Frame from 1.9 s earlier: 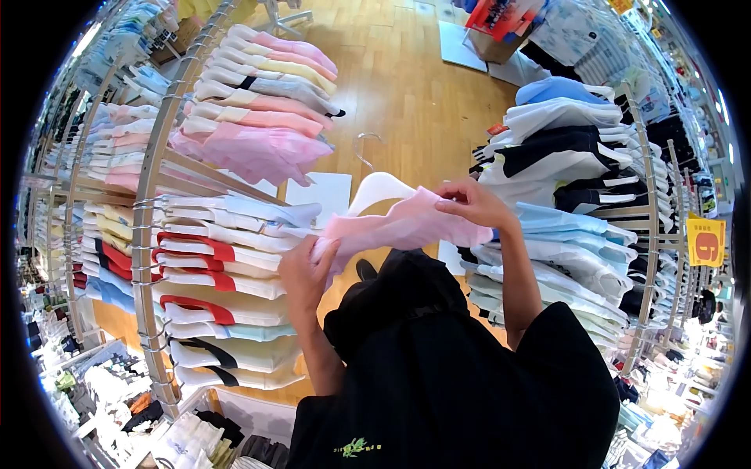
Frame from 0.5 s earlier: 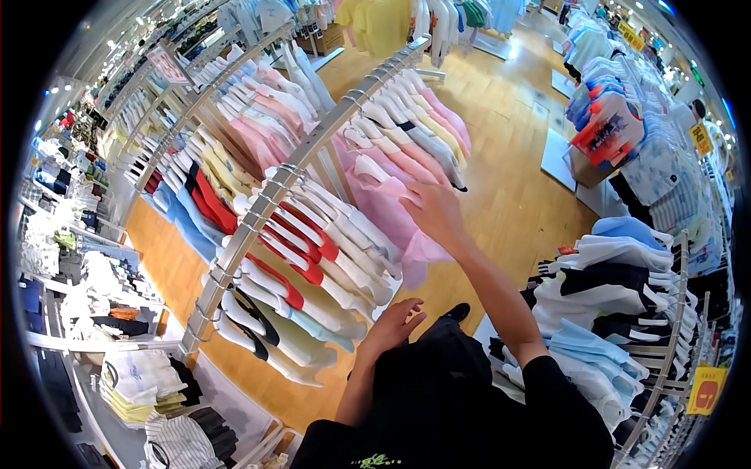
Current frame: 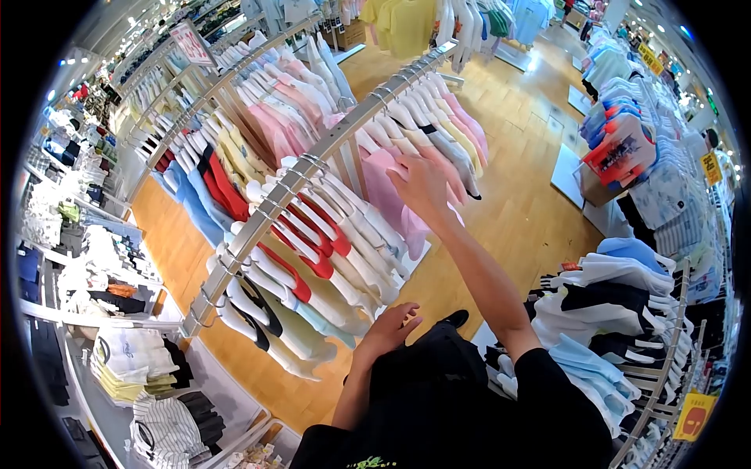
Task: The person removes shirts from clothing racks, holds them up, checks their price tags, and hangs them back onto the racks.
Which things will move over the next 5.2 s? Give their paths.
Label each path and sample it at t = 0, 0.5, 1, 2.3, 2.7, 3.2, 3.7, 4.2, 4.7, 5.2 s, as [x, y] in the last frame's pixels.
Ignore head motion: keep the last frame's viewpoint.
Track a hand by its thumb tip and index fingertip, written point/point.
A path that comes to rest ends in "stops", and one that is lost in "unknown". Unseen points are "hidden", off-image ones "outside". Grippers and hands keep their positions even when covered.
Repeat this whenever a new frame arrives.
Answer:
gray shirt with navy trim: [454, 157] [454, 157] [454, 157] [454, 157] [454, 157] [454, 157] [452, 161] [450, 178] [443, 185] [432, 179]
left hand: [419, 319]/[416, 307] [420, 321]/[417, 309] [421, 321]/[418, 310] [437, 309]/[436, 304] [428, 303]/[425, 301] [425, 309]/[422, 307] [464, 279]/[461, 279] [454, 203]/[448, 200] [433, 204]/[429, 212] [430, 211]/[421, 207]
right hand: [391, 173]/[396, 163] [389, 169]/[393, 153] [397, 187]/[404, 175] [469, 246]/[475, 251] [457, 224]/[473, 210] [443, 210]/[449, 209] [478, 190]/[483, 194] [484, 228]/[486, 220] [493, 208]/[492, 208] [497, 164]/[495, 172]

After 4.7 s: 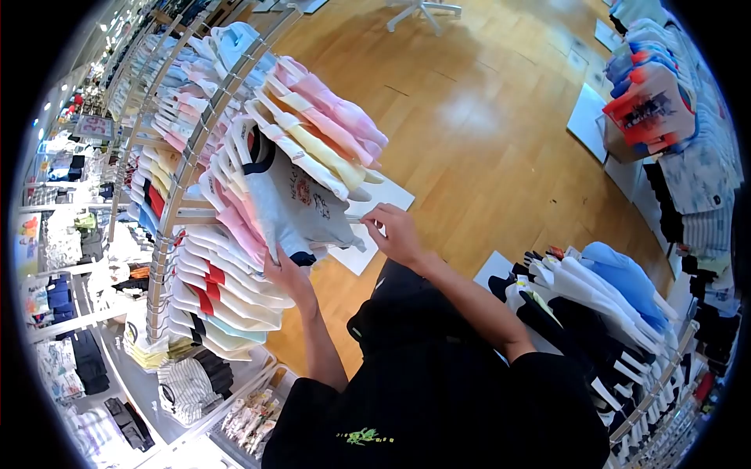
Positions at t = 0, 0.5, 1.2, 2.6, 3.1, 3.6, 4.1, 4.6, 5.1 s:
pink tie-dye collared shirt on white hanger: [343, 114] [343, 114] [312, 83] [393, 115] [414, 123] [416, 110] [411, 117] [408, 111] [404, 112]
gray shirt with navy trim: [296, 208] [286, 200] [306, 188] stops
left hand: [275, 241]/[281, 242] [271, 249]/[269, 241] [327, 216]/[321, 223] [385, 108]/[381, 110] [387, 116]/[393, 119] [382, 121]/[384, 122] [382, 129]/[386, 128] [382, 125]/[382, 124] [378, 126]/[379, 129]
right hand: [367, 225]/[368, 224] [376, 163]/[376, 173] [321, 108]/[329, 92] [414, 118]/[413, 117] [423, 81]/[409, 90] [418, 71]/[408, 73] [424, 81]/[409, 80] [415, 72]/[403, 73] [416, 71]/[407, 74]

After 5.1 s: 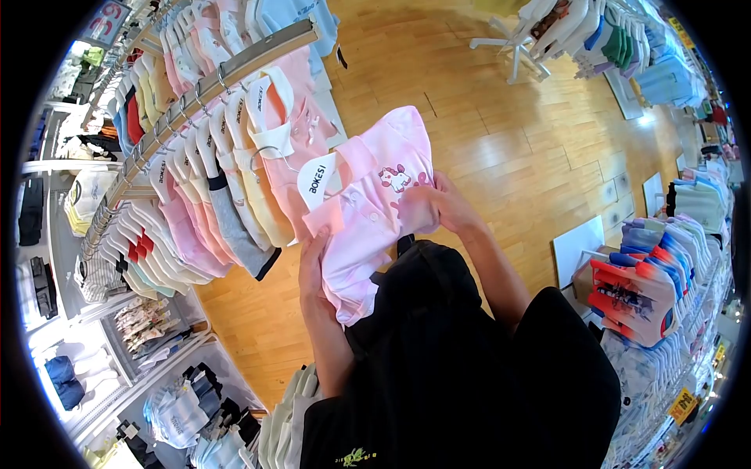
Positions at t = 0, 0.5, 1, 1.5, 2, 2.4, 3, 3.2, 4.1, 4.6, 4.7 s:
left hand: [326, 226]/[333, 216] [314, 225]/[320, 209] [312, 228]/[315, 211] [313, 227]/[316, 212] [313, 229]/[310, 213] [306, 229]/[303, 214] [302, 228]/[306, 216] [306, 225]/[317, 215] [321, 224]/[337, 214] [342, 225]/[351, 219] [343, 226]/[352, 220]
right hand: [409, 188]/[401, 177] [408, 212]/[400, 196] [425, 210]/[423, 204] [452, 211]/[444, 207] [467, 218]/[455, 206] [465, 206]/[458, 205] [470, 178]/[469, 187] [472, 176]/[472, 182] [363, 214]/[364, 207] [386, 210]/[380, 204] [388, 211]/[382, 206]

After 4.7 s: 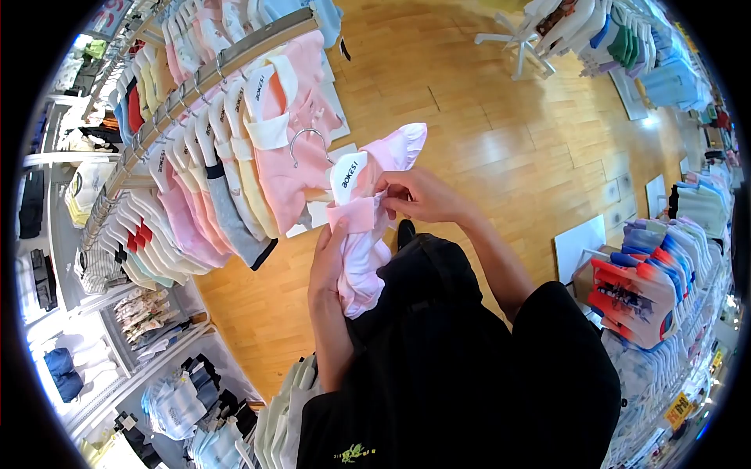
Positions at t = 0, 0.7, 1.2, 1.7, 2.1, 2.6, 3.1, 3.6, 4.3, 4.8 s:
left hand: [341, 216]/[351, 210] [342, 220]/[351, 215] [343, 222]/[352, 216] [344, 222]/[352, 218] [348, 223]/[353, 218] [346, 225]/[352, 220] [349, 227]/[353, 219] [358, 230]/[362, 218] [368, 236]/[370, 224] [368, 231]/[369, 221]
right hand: [387, 201]/[381, 197] [390, 207]/[386, 209] [389, 213]/[383, 212] [401, 229]/[396, 218] [399, 231]/[395, 220] [396, 229]/[395, 222] [391, 214]/[394, 218] [389, 212]/[377, 197] [382, 203]/[387, 211] [383, 189]/[384, 190]

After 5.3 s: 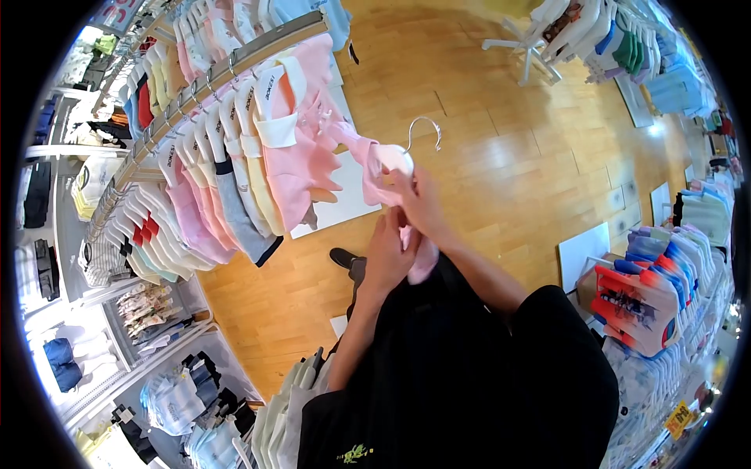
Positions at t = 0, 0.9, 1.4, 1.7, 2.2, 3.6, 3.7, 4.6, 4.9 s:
pink tie-dye collared shirt on white hanger: [387, 191] [419, 208] [416, 213] [413, 215] [410, 218] [393, 203] [393, 200] [402, 196] [407, 172]
left hand: [417, 230]/[405, 211] [360, 213]/[356, 211] [346, 209]/[342, 221] [342, 207]/[337, 224] [331, 210]/[327, 232] [300, 216]/[304, 239] [300, 215]/[304, 238] [323, 219]/[320, 209] [327, 226]/[324, 220]
right hand: [391, 175]/[391, 175] [446, 171]/[446, 180] [425, 193]/[428, 169] [426, 196]/[429, 178] [431, 188]/[430, 169] [453, 174]/[469, 177] [450, 173]/[467, 179] [462, 161]/[471, 182] [476, 145]/[486, 175]

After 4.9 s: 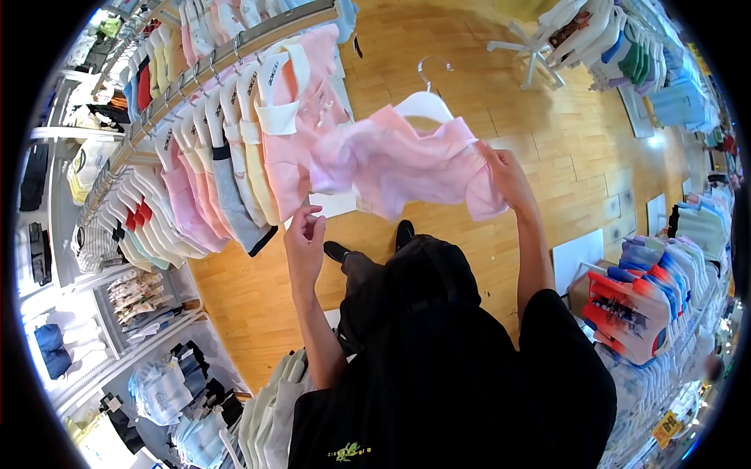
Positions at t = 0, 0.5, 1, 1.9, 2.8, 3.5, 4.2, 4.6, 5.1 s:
pink tie-dye collared shirt on white hanger: [407, 166] [421, 152] [408, 170] [418, 142] [410, 140] [407, 141] [401, 142] [399, 145] [398, 152]
left hand: [323, 218]/[321, 211] [340, 219]/[332, 209] [373, 226]/[365, 215] [386, 237]/[392, 225] [362, 223]/[380, 213] [378, 236]/[384, 213] [341, 217]/[383, 211] [345, 216]/[380, 213] [373, 228]/[376, 214]
right hand: [479, 143]/[487, 174] [497, 143]/[481, 155] [506, 142]/[490, 152] [514, 124]/[493, 129] [505, 124]/[485, 132] [499, 125]/[479, 130] [494, 123]/[473, 132] [491, 124]/[470, 133] [485, 131]/[467, 138]

